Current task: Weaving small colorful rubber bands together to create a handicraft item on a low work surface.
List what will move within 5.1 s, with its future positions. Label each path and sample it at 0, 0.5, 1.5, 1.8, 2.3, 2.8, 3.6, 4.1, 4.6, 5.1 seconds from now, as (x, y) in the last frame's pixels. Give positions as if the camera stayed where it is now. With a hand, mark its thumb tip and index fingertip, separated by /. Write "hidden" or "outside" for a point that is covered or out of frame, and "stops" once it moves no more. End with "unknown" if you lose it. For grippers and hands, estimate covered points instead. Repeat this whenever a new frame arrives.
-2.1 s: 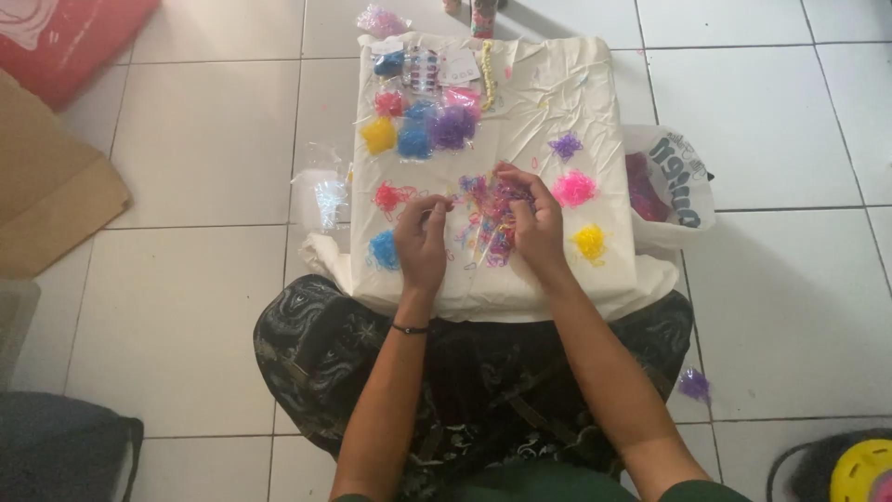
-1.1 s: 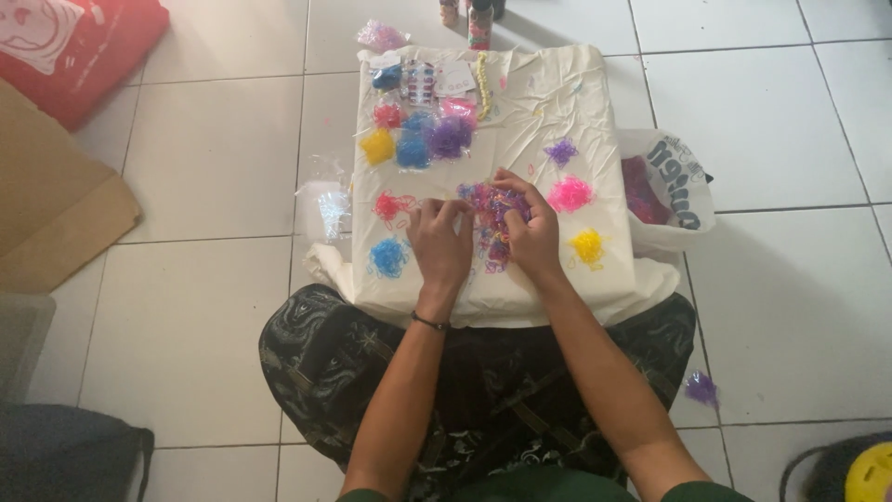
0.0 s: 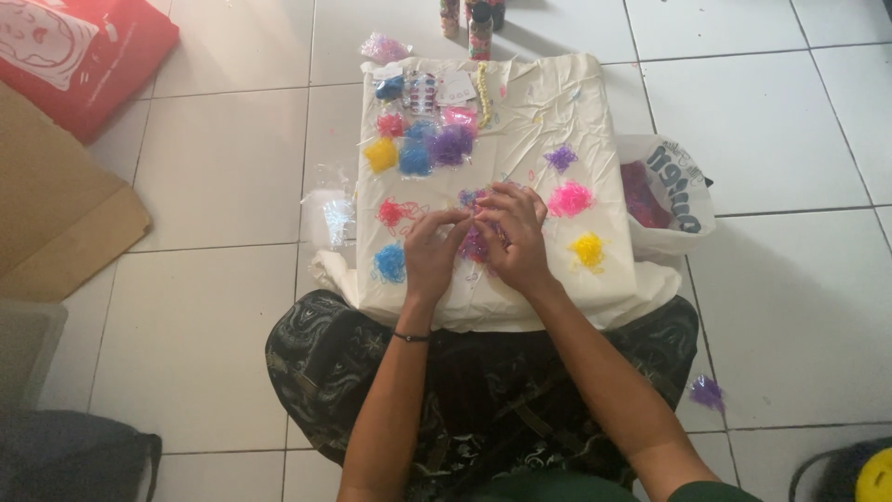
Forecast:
pile of mixed-color rubber bands: (477, 231) (488, 228) (488, 228) (499, 217) (490, 216) (483, 217) (483, 231) (490, 232) stops
left hand: (470, 224)/(466, 214) (472, 226)/(469, 218) (585, 256)/(589, 250) (547, 239)/(542, 202) (482, 222)/(478, 194) (480, 226)/(472, 193) (486, 220)/(480, 197) (486, 222)/(491, 207) stops
right hand: (473, 222)/(472, 219) (472, 224)/(472, 219) (661, 204)/(666, 195) (666, 207)/(673, 198) (594, 192)/(605, 173) (492, 234)/(487, 187) (530, 207)/(522, 196) (545, 199)/(527, 183) (545, 223)/(531, 209) (538, 232)/(538, 225)

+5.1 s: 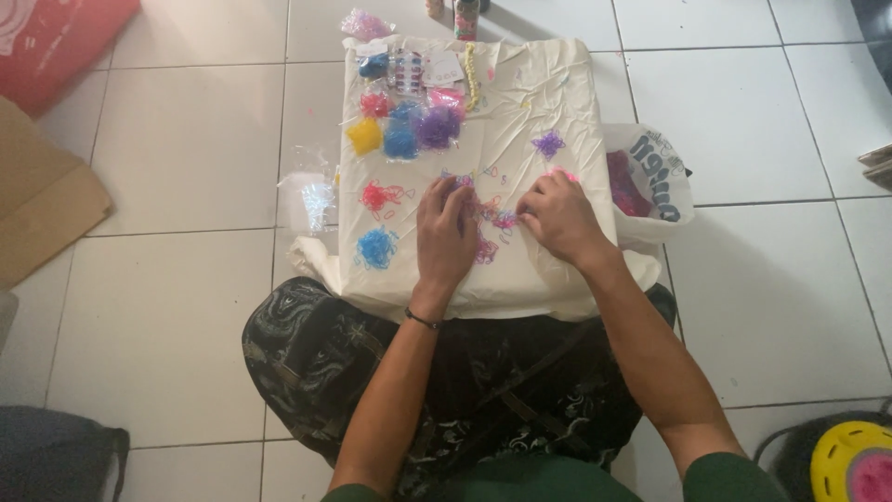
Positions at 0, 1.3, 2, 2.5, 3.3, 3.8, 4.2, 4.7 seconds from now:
left hand: (468, 209)/(471, 188) (483, 209)/(482, 207) (479, 206)/(478, 209) (473, 204)/(475, 207) (469, 205)/(477, 208) (458, 199)/(463, 197) stops
right hand: (523, 218)/(523, 211) (491, 208)/(489, 205) (491, 188)/(487, 185) (494, 205)/(493, 201) (482, 216)/(482, 208) (584, 222)/(585, 220) (594, 223)/(590, 214) (562, 219)/(571, 220)

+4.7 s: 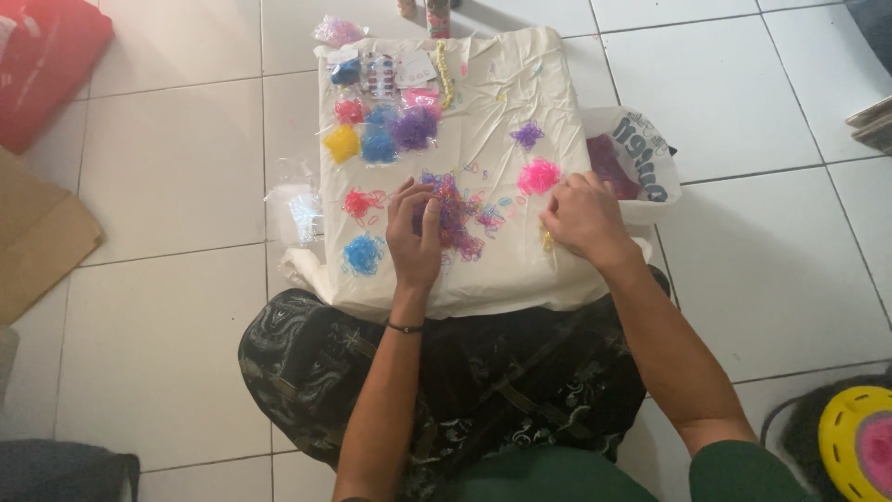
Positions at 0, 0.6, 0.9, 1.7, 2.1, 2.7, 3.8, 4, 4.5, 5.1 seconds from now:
pile of mixed-color rubber bands: (449, 216) (449, 216) (449, 216) (449, 216) (443, 213) (431, 216) (429, 213) (431, 206) (439, 207) (446, 209)
left hand: (434, 200)/(440, 196) (431, 201)/(438, 196) (431, 202)/(438, 197) (428, 203)/(434, 196) (413, 206)/(420, 195) (409, 209)/(414, 191) (394, 219)/(406, 205) (395, 220)/(406, 204) (394, 217)/(400, 201) (444, 236)/(435, 235)
right hand: (546, 211)/(556, 211) (556, 205)/(560, 209) (553, 188)/(555, 186) (501, 214)/(494, 190) (443, 253)/(464, 181) (426, 239)/(414, 192) (412, 246)/(413, 182) (424, 225)/(417, 195) (471, 199)/(446, 181) (467, 200)/(452, 178)

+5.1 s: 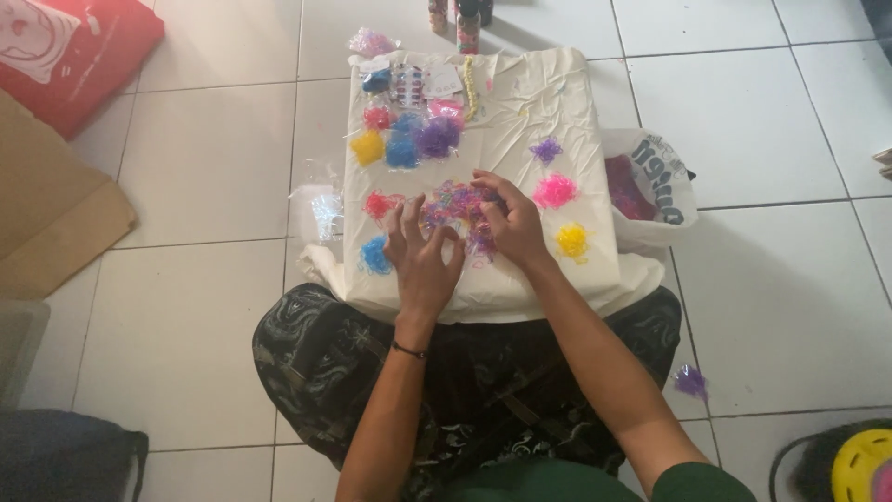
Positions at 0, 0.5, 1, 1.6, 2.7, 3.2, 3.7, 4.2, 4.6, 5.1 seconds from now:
left hand: (460, 240)/(452, 238) (414, 225)/(410, 224) (424, 229)/(416, 226) (450, 217)/(446, 217) (465, 218)/(463, 215) (464, 224)/(462, 219) (468, 224)/(464, 219) (486, 237)/(473, 221) (502, 233)/(508, 227) (543, 227)/(544, 225)
right hand: (486, 206)/(471, 184) (483, 203)/(472, 182) (482, 202)/(474, 181) (463, 218)/(459, 196) (468, 209)/(467, 210) (459, 226)/(463, 221) (478, 212)/(477, 216) (482, 228)/(480, 233) (510, 232)/(499, 231) (606, 189)/(578, 172)

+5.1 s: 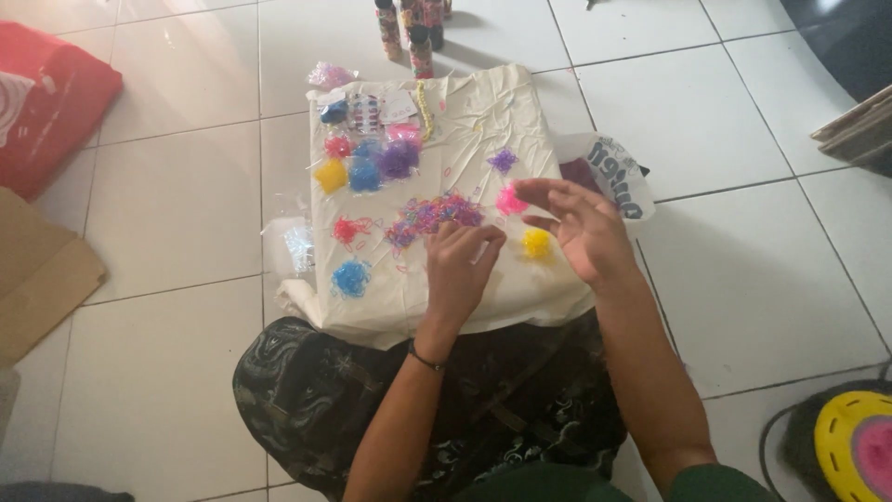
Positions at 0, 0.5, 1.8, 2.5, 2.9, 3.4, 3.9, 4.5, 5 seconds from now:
pile of mixed-color rubber bands: (438, 220) (438, 220) (417, 227) (434, 223) (447, 224) (436, 223) stops
left hand: (502, 235)/(503, 233) (548, 240)/(549, 236) (360, 225)/(385, 223) (355, 232)/(387, 229) (367, 227)/(392, 227) (372, 227)/(386, 230) (360, 235)/(378, 241) (358, 235)/(376, 240) (341, 250)/(360, 247)
right hand: (557, 195)/(530, 180) (620, 186)/(599, 178) (397, 258)/(415, 189) (430, 230)/(419, 219) (453, 218)/(442, 188) (402, 244)/(411, 204) (385, 235)/(390, 226) (413, 228)/(411, 206) (397, 222)/(398, 218)

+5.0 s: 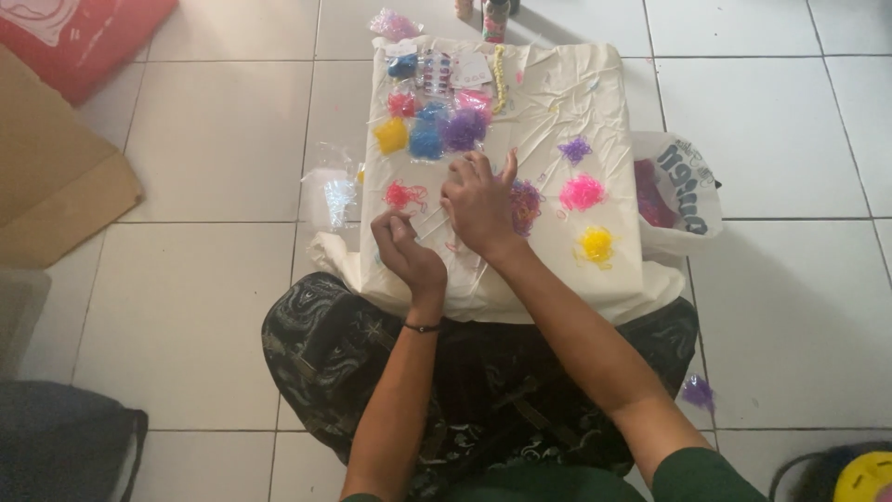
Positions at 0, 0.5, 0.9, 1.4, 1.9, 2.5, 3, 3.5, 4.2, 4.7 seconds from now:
left hand: (391, 222)/(410, 221) (389, 222)/(412, 219) (390, 221)/(415, 218) (389, 218)/(413, 216) (390, 219)/(416, 214) (397, 218)/(420, 212) (401, 217)/(423, 214) (409, 214)/(429, 214) stops
right hand: (445, 198)/(447, 194) (423, 204)/(425, 199) (422, 205)/(425, 199) (544, 146)/(547, 147) (590, 128)/(594, 128) (522, 188)/(528, 175) (527, 182)/(526, 181) (504, 244)/(510, 229) (515, 218)/(515, 206) (498, 244)/(500, 237)

